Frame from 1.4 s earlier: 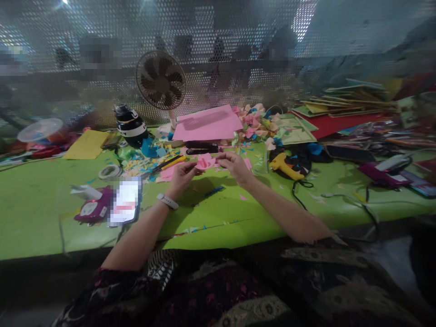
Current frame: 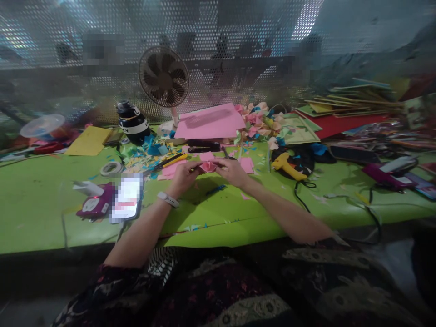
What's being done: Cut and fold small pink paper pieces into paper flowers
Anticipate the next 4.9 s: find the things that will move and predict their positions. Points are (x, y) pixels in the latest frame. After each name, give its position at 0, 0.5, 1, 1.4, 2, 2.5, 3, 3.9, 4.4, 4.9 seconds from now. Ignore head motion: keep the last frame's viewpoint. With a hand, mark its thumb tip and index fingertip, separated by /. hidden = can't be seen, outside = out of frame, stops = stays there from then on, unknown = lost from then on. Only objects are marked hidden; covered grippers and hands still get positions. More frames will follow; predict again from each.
right hand: (214, 168)/(207, 164) (213, 170)/(207, 170) (212, 170)/(207, 170) (212, 169)/(209, 172) (210, 169)/(207, 171) (211, 174)/(202, 171) (224, 156)/(221, 158) (212, 167)/(208, 166) stops

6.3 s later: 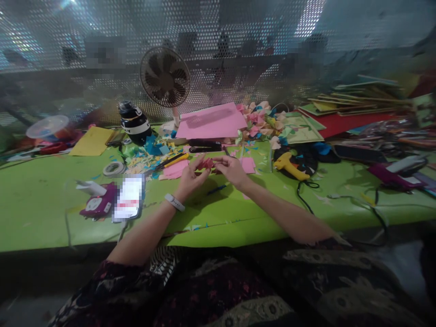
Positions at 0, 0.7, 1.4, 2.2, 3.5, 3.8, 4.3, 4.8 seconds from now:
left hand: (210, 168)/(209, 153) (206, 166)/(205, 152) (207, 168)/(204, 161) unknown
right hand: (214, 165)/(210, 161) (215, 164)/(212, 164) (211, 169)/(209, 168) (212, 168)/(211, 170) (214, 166)/(211, 167) (221, 158)/(218, 158) (227, 172)/(222, 168) (225, 158)/(217, 157)

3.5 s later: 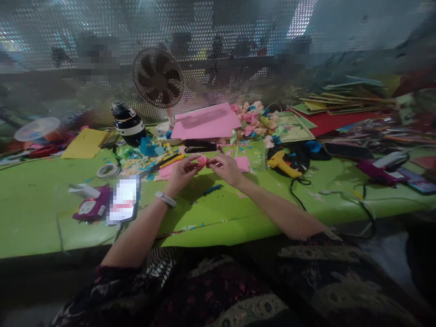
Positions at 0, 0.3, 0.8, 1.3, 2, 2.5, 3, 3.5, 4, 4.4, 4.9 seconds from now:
small pink paper square: hidden (219, 166) (219, 165) (216, 159) (203, 165) (203, 162) (194, 160) (187, 156) stops
black-handled scissors: hidden hidden hidden hidden (223, 157) (223, 157) (229, 155) (212, 163) (211, 165) stops
left hand: (203, 168)/(201, 159) (200, 167)/(199, 159) (193, 167)/(192, 150) (198, 158)/(198, 159) (201, 166)/(196, 165) (202, 166)/(198, 165) (200, 164)/(197, 161) (195, 160)/(194, 160) stops
right hand: (209, 166)/(207, 167) (216, 158)/(213, 158) (222, 172)/(218, 168) (220, 158)/(212, 157) (223, 162)/(228, 161) (222, 163)/(228, 165) (227, 157)/(232, 159) (213, 166)/(213, 165) (206, 169)/(212, 169) (205, 171)/(210, 171) (204, 170)/(209, 173)

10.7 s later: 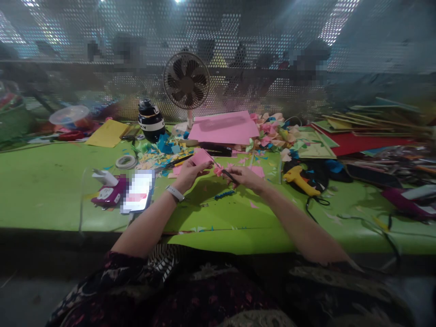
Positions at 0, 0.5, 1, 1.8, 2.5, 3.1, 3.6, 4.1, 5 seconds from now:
small pink paper square: (201, 158) (201, 158) (202, 158) (204, 161) (206, 165) (208, 165) (208, 166) (202, 169) (201, 176)
black-handled scissors: (225, 173) (226, 173) (226, 173) (226, 173) (226, 173) (226, 174) (225, 175) (236, 164) (235, 169)
left hand: (212, 163)/(208, 161) (211, 163)/(208, 162) (211, 163)/(208, 163) (214, 166)/(211, 166) (208, 160)/(207, 160) (206, 159)/(205, 154) (207, 160)/(205, 156) (205, 160)/(204, 155) (207, 173)/(209, 174)
right hand: (221, 176)/(222, 179) (220, 176)/(223, 179) (220, 177)/(224, 180) (219, 177)/(224, 181) (219, 177)/(224, 182) (219, 177)/(224, 183) (218, 178)/(225, 184) (230, 165)/(233, 172) (233, 168)/(239, 173)

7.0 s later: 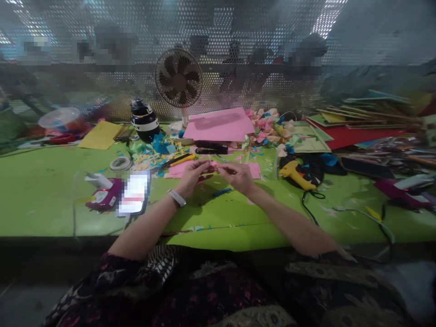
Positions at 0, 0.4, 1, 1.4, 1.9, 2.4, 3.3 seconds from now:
thin pink paper strip: (211, 169) (215, 168) (212, 173) (219, 168) (224, 165) (222, 167) (219, 179)
left hand: (211, 163)/(210, 163) (214, 161)/(216, 167) (215, 168)/(215, 169) (219, 175)/(219, 173) (216, 165)/(220, 173) (219, 172)/(221, 171) (222, 178)/(219, 180)
right hand: (221, 166)/(218, 167) (222, 165)/(217, 165) (217, 173)/(215, 169) (219, 166)/(220, 169) (228, 157)/(226, 159) (223, 162)/(220, 162) (218, 167)/(218, 170)

